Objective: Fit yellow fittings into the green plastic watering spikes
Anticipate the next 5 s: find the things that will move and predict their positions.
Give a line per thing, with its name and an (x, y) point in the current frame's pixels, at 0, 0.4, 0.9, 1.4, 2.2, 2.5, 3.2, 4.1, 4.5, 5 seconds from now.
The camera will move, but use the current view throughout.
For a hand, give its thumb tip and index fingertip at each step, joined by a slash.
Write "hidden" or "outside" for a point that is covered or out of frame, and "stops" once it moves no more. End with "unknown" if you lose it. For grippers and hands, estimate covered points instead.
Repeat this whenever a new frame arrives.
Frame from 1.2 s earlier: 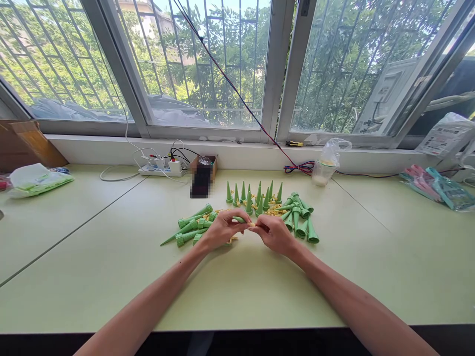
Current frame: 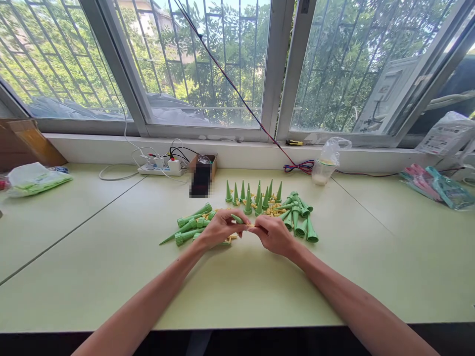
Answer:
green plastic watering spike: (239, 221) (239, 220) (241, 218) (242, 219) (242, 219) (241, 219) (240, 214) (238, 211) stops
small yellow fitting: (251, 226) (251, 227) (251, 223) (252, 226) (251, 227) (251, 226) (247, 216) hidden hidden hidden
left hand: (250, 227)/(248, 226) (251, 228)/(249, 226) (252, 222)/(248, 223) (251, 224)/(247, 226) (251, 225)/(248, 227) (250, 225)/(247, 227) (246, 217)/(244, 219) (239, 214)/(238, 215) stops

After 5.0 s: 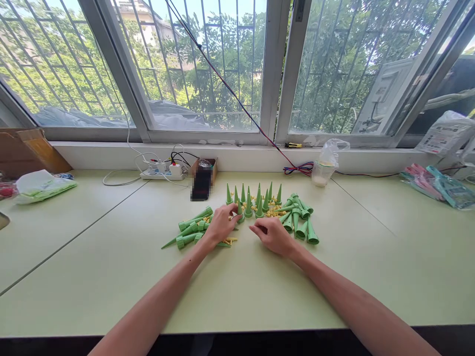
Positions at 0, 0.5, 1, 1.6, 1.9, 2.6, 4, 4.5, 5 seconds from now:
green plastic watering spike: hidden hidden hidden (226, 225) (226, 225) (227, 225) (225, 216) (234, 212) (245, 225)
left hand: (241, 215)/(240, 216) (242, 213)/(240, 214) (243, 215)/(240, 205) (227, 205)/(227, 203) (227, 211)/(227, 215) (232, 228)/(227, 226) (231, 217)/(231, 219) (237, 207)/(233, 213) (249, 228)/(245, 230)

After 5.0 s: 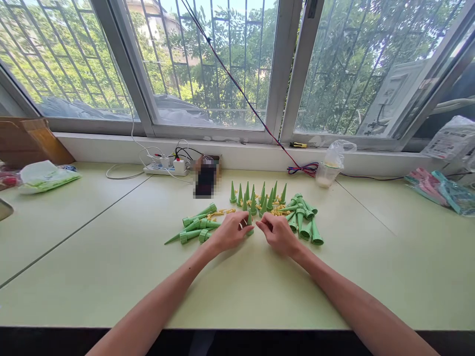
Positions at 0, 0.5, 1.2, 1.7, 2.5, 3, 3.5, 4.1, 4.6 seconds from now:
green plastic watering spike: (249, 223) (251, 224) (263, 237) stops
left hand: (253, 226)/(248, 228) (253, 228)/(252, 228) (261, 248)/(264, 247) (262, 248)/(268, 246) (263, 249)/(267, 247) (263, 248)/(267, 246) (263, 248)/(267, 247) (263, 247)/(267, 247) (262, 243)/(266, 242)
right hand: (258, 223)/(265, 231) (260, 217)/(275, 229) (261, 217)/(270, 227) (282, 206)/(283, 204) (282, 210)/(282, 207) (283, 206)/(281, 210) (282, 208)/(282, 211) (282, 211)/(282, 213) (282, 204)/(282, 208)

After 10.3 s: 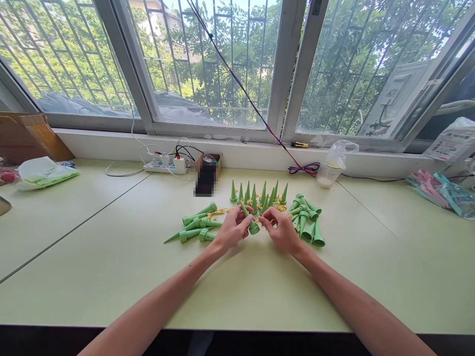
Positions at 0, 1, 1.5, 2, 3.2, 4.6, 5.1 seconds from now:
left hand: (256, 215)/(253, 213) (256, 215)/(254, 213) (256, 215)/(254, 213) (256, 214)/(253, 213) (255, 216)/(254, 213) (261, 222)/(257, 213) (261, 222)/(257, 214)
right hand: (260, 218)/(264, 224) (260, 218)/(264, 224) (261, 218)/(265, 225) (259, 220)/(262, 225) (259, 220)/(263, 228) (262, 214)/(271, 228) (262, 214)/(272, 230)

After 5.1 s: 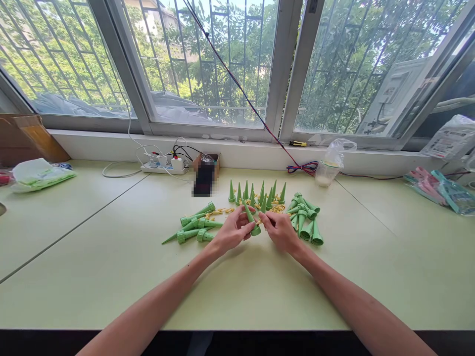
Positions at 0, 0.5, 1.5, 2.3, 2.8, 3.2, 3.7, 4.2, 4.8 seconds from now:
left hand: (260, 222)/(256, 213) (258, 222)/(256, 213) (252, 221)/(255, 212) (255, 223)/(256, 217) (255, 222)/(253, 222) (257, 225)/(257, 226) (257, 220)/(258, 214) (257, 221)/(258, 216) (257, 226)/(253, 228)
right hand: (260, 214)/(271, 229) (258, 217)/(267, 231) (257, 221)/(254, 217) (259, 218)/(262, 231) (262, 214)/(268, 228) (261, 213)/(265, 230) (261, 213)/(263, 226) (260, 215)/(261, 225) (261, 214)/(266, 228)

